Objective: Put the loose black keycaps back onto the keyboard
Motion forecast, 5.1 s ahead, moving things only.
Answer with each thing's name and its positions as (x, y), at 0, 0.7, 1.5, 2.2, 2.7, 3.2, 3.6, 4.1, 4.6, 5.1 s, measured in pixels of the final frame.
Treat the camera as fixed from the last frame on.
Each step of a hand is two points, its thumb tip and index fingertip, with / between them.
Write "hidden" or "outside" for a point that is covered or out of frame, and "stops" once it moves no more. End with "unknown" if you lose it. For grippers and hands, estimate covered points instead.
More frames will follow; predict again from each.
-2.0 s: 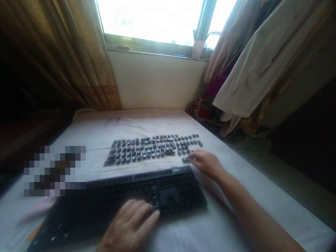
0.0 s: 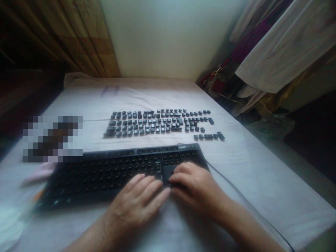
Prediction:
left hand: (157, 203)/(168, 193) (155, 200)/(168, 192) (157, 199)/(168, 191) (158, 198)/(168, 191) (158, 198)/(168, 191) (157, 197)/(168, 190) (156, 194)/(167, 189) (155, 193)/(165, 186) (153, 193)/(164, 185) (151, 192)/(163, 185)
right hand: (174, 186)/(170, 183) (174, 185)/(170, 183) (174, 183)/(170, 184) (174, 181)/(171, 185) (173, 181)/(171, 185) (181, 171)/(179, 174) (197, 152)/(195, 155) (212, 139)/(208, 139) (204, 132)/(200, 132) (199, 138)/(194, 135)

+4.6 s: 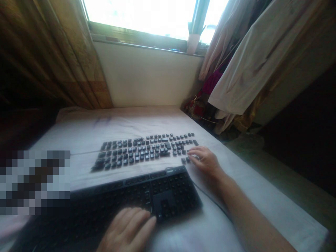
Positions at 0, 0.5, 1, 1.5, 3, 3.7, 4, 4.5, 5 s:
small black keycap: (183, 162) (183, 162) (185, 157) (180, 174) (167, 213) stops
left hand: (142, 234)/(154, 222) (140, 233)/(153, 222) (142, 231)/(153, 223) (143, 233)/(154, 224) (151, 238)/(162, 225) (155, 232)/(166, 222) stops
right hand: (190, 156)/(187, 156) (187, 162)/(182, 159) (188, 158)/(184, 157) (182, 176)/(179, 174) (171, 215)/(168, 215) (171, 215)/(167, 215) (171, 214)/(167, 215) (171, 216)/(167, 214) (171, 210)/(172, 217)

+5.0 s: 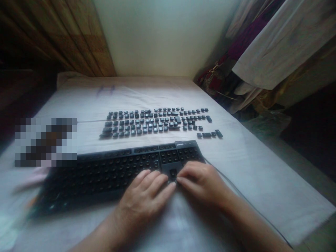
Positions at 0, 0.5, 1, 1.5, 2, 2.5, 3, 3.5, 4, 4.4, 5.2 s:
small black keycap: (176, 179) (176, 180) (175, 180) (174, 182) (179, 178) (177, 182) (176, 187) (175, 188) (176, 189) (178, 186) (175, 180)
left hand: (165, 194)/(174, 186) (166, 193)/(174, 186) (167, 193)/(174, 186) (162, 194)/(170, 186) (162, 191)/(168, 184) (172, 189)/(174, 184) (173, 188)/(173, 197) (173, 189)/(172, 199) (171, 188)/(171, 193) (169, 187)/(173, 189) (159, 186)/(161, 188)
right hand: (180, 177)/(180, 183) (180, 177)/(180, 184) (179, 177)/(179, 184) (179, 185)/(173, 178) (183, 176)/(181, 181) (180, 179)/(178, 185) (178, 190)/(174, 190) (176, 185)/(178, 198) (177, 190)/(175, 195) (180, 190)/(176, 184) (179, 181)/(173, 180)

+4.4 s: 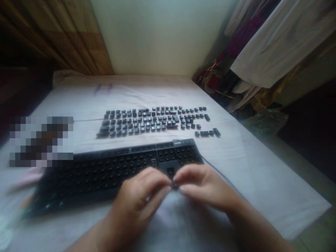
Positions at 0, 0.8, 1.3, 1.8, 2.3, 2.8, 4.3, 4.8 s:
small black keycap: (175, 185) (172, 179) stops
left hand: (165, 186)/(170, 187) (156, 185)/(158, 187) (165, 192)/(173, 185) stops
right hand: (177, 189)/(173, 182) (177, 180)/(171, 178) (176, 180)/(170, 178) (177, 179)/(171, 177) (178, 175)/(177, 179) (179, 175)/(177, 180) (203, 144)/(207, 148) (211, 142)/(213, 144)

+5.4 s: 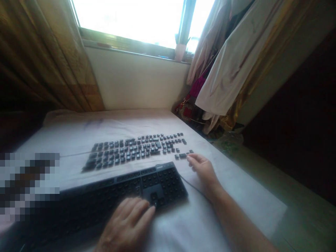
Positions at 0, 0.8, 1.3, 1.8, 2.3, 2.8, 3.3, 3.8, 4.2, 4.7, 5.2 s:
small black keycap: (177, 157) (178, 154) (165, 194) (162, 201) stops
left hand: (145, 220)/(154, 212) (148, 225)/(155, 219) (152, 227)/(158, 225) (153, 225)/(162, 216) (158, 222)/(161, 208) (157, 220)/(161, 207) (158, 220)/(161, 206) (157, 221)/(162, 208) (157, 220)/(163, 208) (157, 220)/(160, 203) (157, 220)/(160, 204)

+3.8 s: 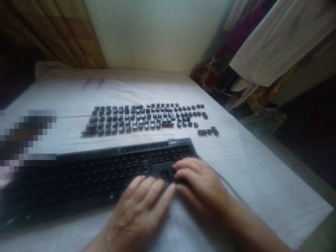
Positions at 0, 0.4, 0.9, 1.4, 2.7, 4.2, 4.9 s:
left hand: (168, 203)/(174, 189) (168, 203)/(175, 189) (167, 202)/(171, 184) (167, 201)/(172, 184) (160, 199)/(165, 187) (163, 200)/(172, 188) (164, 200)/(173, 187)
right hand: (180, 181)/(178, 181) (181, 181)/(177, 182) (181, 179)/(179, 184) (180, 177)/(177, 182) (186, 175)/(182, 174) (183, 172)/(180, 177) (181, 173)/(181, 180)

